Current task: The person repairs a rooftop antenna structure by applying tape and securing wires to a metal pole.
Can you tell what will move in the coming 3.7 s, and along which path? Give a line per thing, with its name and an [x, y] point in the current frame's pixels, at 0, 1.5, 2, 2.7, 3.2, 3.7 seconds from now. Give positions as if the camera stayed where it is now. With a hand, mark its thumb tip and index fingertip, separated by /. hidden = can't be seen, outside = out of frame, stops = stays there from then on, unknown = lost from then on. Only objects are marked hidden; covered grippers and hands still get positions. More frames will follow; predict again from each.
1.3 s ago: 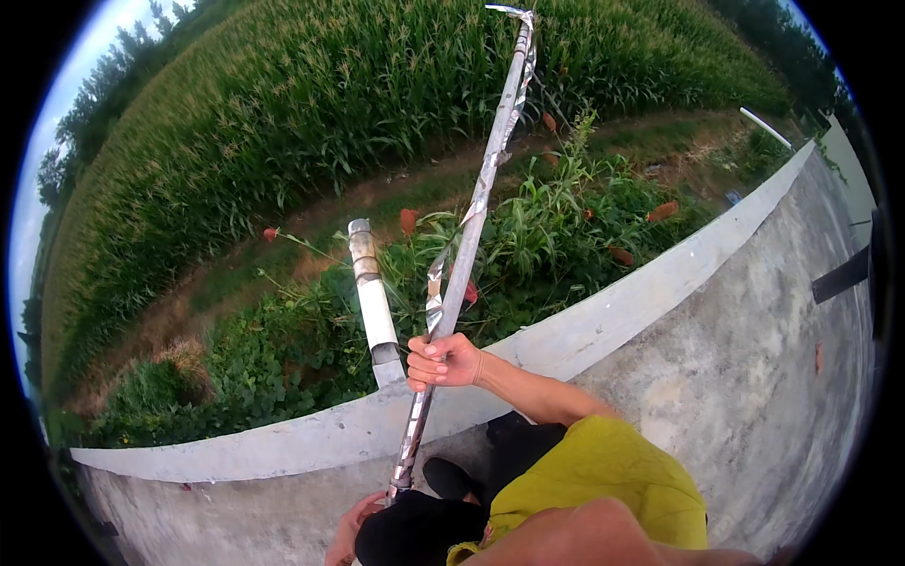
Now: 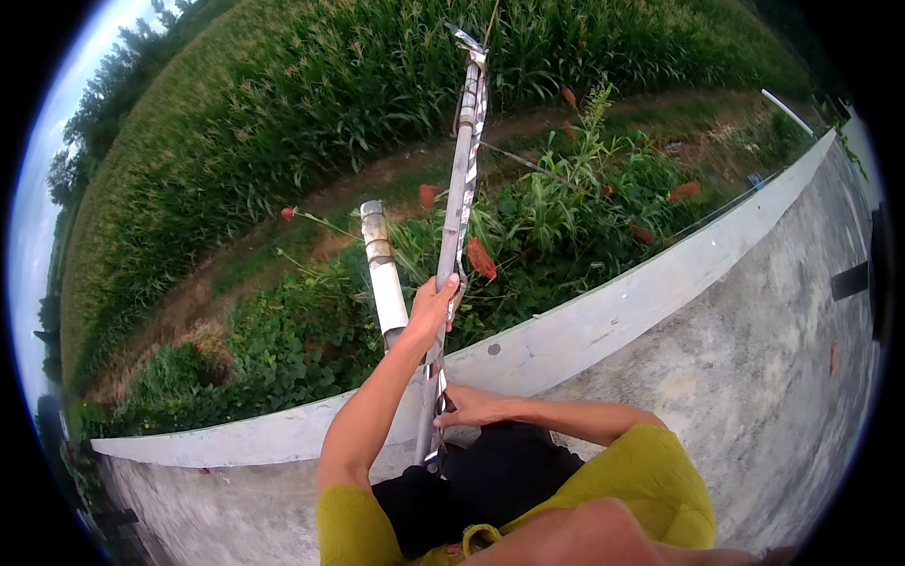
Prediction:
long gray pole with wire hook: [447, 269] [357, 325] [363, 380] [377, 411] [382, 421] [390, 426]
shiny reflective tape strip: [471, 177] [416, 234] [413, 265] [418, 305] [422, 310] [433, 303]
left hand: [456, 273]/[454, 287] [349, 433]/[338, 452] [351, 482]/[337, 490] [352, 501]/[345, 504] [361, 498]/[352, 501] [369, 501]/[358, 503]
right hand: [435, 416]/[429, 401] [539, 157]/[542, 148] [467, 166]/[463, 169] [439, 263]/[450, 237] [429, 220]/[434, 226] [414, 222]/[418, 223]

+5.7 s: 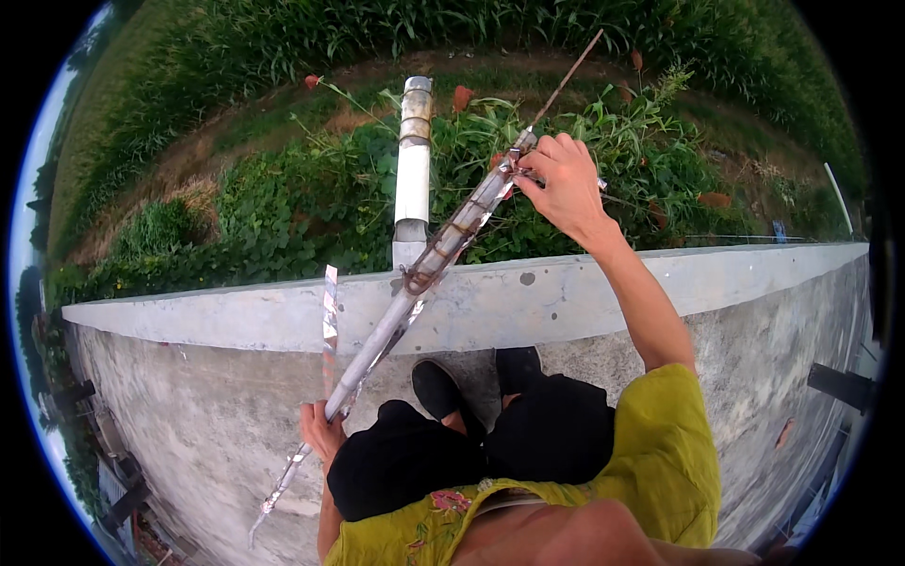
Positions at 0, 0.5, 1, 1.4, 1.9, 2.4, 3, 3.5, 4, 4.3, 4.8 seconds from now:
long gray pole with wire hook: [379, 335] [383, 341] [367, 328] [354, 328] [302, 324] [342, 329] [369, 301] [342, 336] [347, 369] [341, 378] [314, 362]
shiny reflective tape strip: [488, 215] [552, 170] [506, 172] [501, 159] [453, 160] [447, 200] [477, 196] [475, 223] [514, 184] [544, 176] [541, 216]
left hand: [340, 417]/[327, 406] [342, 416]/[333, 406] [323, 414]/[315, 412] [313, 411]/[305, 415] [282, 411]/[272, 419] [306, 397]/[290, 379] [391, 310]/[381, 274] [357, 347]/[345, 316] [352, 383]/[342, 355] [348, 391]/[337, 365] [328, 374]/[310, 346]
right hand: [521, 180]/[527, 167] [480, 200]/[480, 195] [550, 191]/[554, 186] [577, 158]/[578, 151] [475, 155]/[473, 137] [471, 163]/[466, 171] [519, 149]/[523, 142] [497, 165]/[496, 161] [576, 75]/[579, 62] [605, 102]/[611, 94] [624, 155]/[613, 140]

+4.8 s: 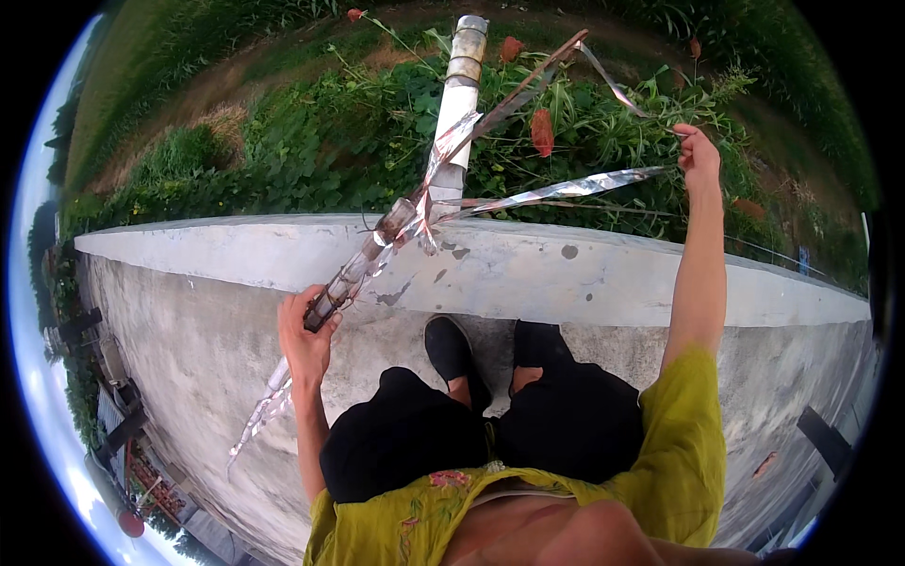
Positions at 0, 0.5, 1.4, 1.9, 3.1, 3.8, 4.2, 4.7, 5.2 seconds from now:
long gray pole with wire hook: [322, 307] [324, 271] [364, 253] [383, 269] [336, 247] [338, 245] [343, 250] [332, 274] [305, 317]
shiny reflective tape strip: [587, 184] [543, 207] [535, 165] [563, 172] [508, 138] [473, 179] [489, 176] [516, 153] [501, 200]
left hand: [335, 321]/[320, 290] [345, 279]/[326, 237] [387, 262]/[368, 229] [401, 279]/[386, 246] [357, 255]/[339, 222] [356, 250]/[340, 219] [359, 262]/[343, 232] [340, 288]/[326, 262] [304, 338]/[295, 316]
right hand: [685, 142]/[676, 123] [605, 146]/[598, 123] [429, 226]/[436, 203] [617, 65]/[589, 55] [535, 190]/[536, 184] [492, 146]/[509, 123] [537, 101]/[528, 106] [632, 78]/[622, 88] [646, 89]/[638, 86]

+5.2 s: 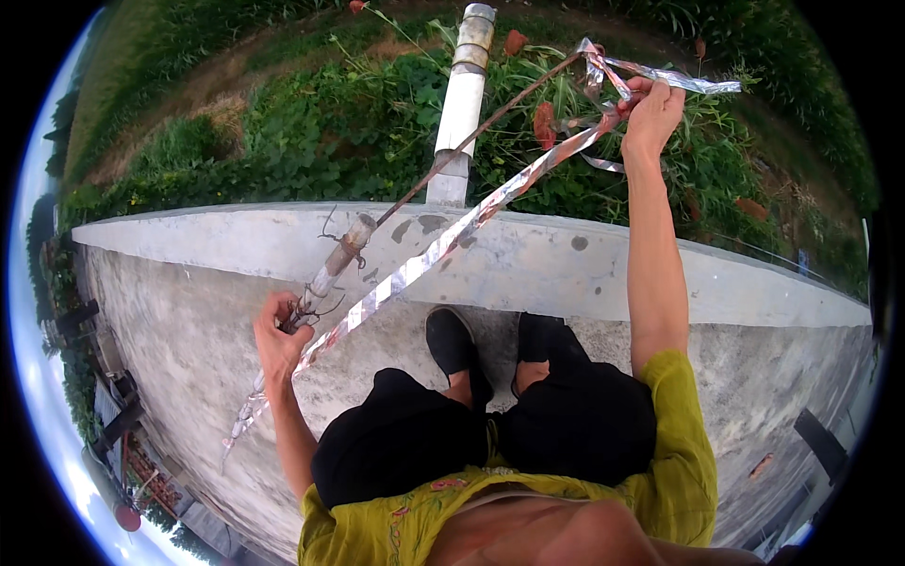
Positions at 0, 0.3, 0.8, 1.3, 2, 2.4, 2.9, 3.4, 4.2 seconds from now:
long gray pole with wire hook: [304, 308] [303, 323] [270, 300] [257, 259] [294, 255] stops
shiny reflective tape strip: [509, 191] [489, 169] [456, 205] [459, 216] [459, 206] [480, 187] [477, 193] [474, 198] [443, 213]
left hand: [303, 330]/[294, 307] [301, 341]/[291, 324] [273, 319]/[257, 304] [279, 241]/[253, 225] [340, 204]/[319, 178] [593, 233]/[594, 212] [643, 250]/[631, 231] [619, 235]/[604, 223] [575, 211]/[589, 195]
right hand: [659, 83]/[650, 80] [647, 91]/[642, 95] [556, 144]/[560, 148] [534, 181]/[532, 185] [534, 183]/[533, 184] [533, 141]/[535, 146] [529, 117]/[530, 119] [525, 127]/[522, 132] [526, 108]/[527, 112]

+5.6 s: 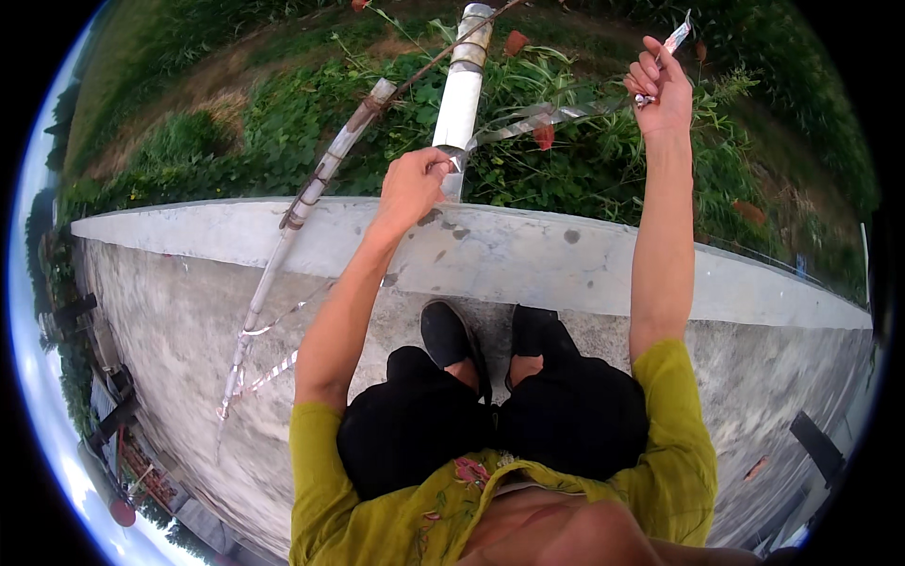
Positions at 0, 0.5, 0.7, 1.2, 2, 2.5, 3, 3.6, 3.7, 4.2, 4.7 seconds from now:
shiny reflective tape strip: [516, 129] [364, 129] [344, 143] [268, 179] [316, 273] [390, 198] [354, 133] [429, 142] [433, 144] [459, 164] [482, 162]
left hand: [446, 164]/[446, 166] [198, 163]/[214, 128] [177, 188]/[187, 151] [104, 393]/[71, 340] [169, 554]/[171, 552] [312, 233]/[310, 219] [409, 104]/[430, 118] [385, 132]/[403, 140] [388, 135]/[405, 142] [414, 159]/[421, 164] [433, 140]/[403, 121]
right hand: [657, 49]/[640, 40] [576, 79]/[582, 76] [560, 74]/[557, 82] [487, 75]/[479, 84] [459, 75]/[452, 92] [460, 89]/[471, 109] [474, 112]/[470, 118] [475, 146]/[474, 162] [480, 137]/[481, 154] [513, 144]/[508, 151] [552, 158]/[554, 159]

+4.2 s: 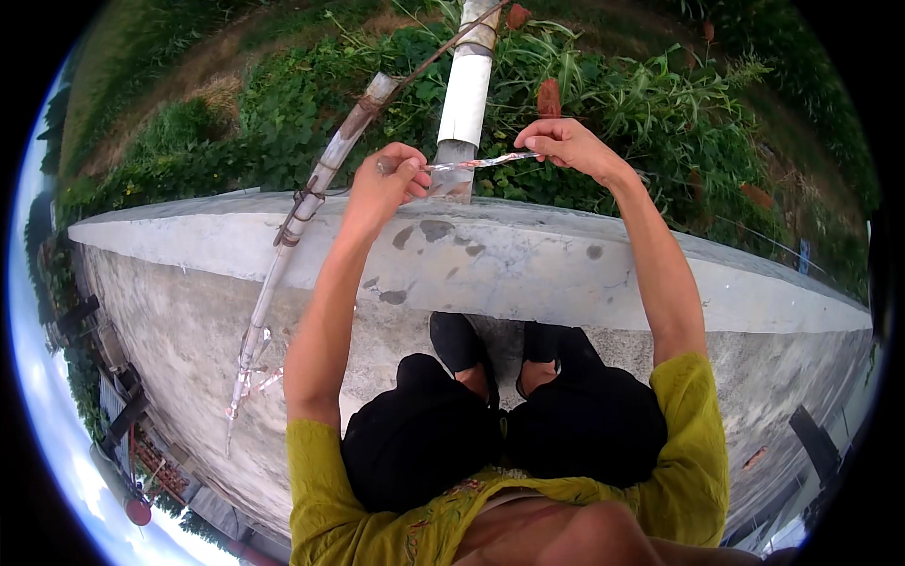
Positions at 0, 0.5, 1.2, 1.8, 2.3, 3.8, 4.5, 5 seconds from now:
shiny reflective tape strip: [467, 164] [490, 154] [445, 160] [408, 145] [446, 83] [474, 132] [494, 147] [504, 131]
left hand: [416, 160]/[425, 165] [435, 132]/[402, 109] [417, 159]/[414, 161] [392, 135]/[396, 135] [444, 102]/[448, 102] [477, 132]/[474, 133] [481, 134]/[486, 119] [478, 129]/[482, 116]
right hand: [527, 140]/[521, 148] [565, 149]/[567, 150] [479, 157]/[468, 156] [463, 160]/[460, 171] [484, 155]/[485, 162] [491, 136]/[485, 124] [498, 144]/[501, 136] [540, 140]/[545, 149]

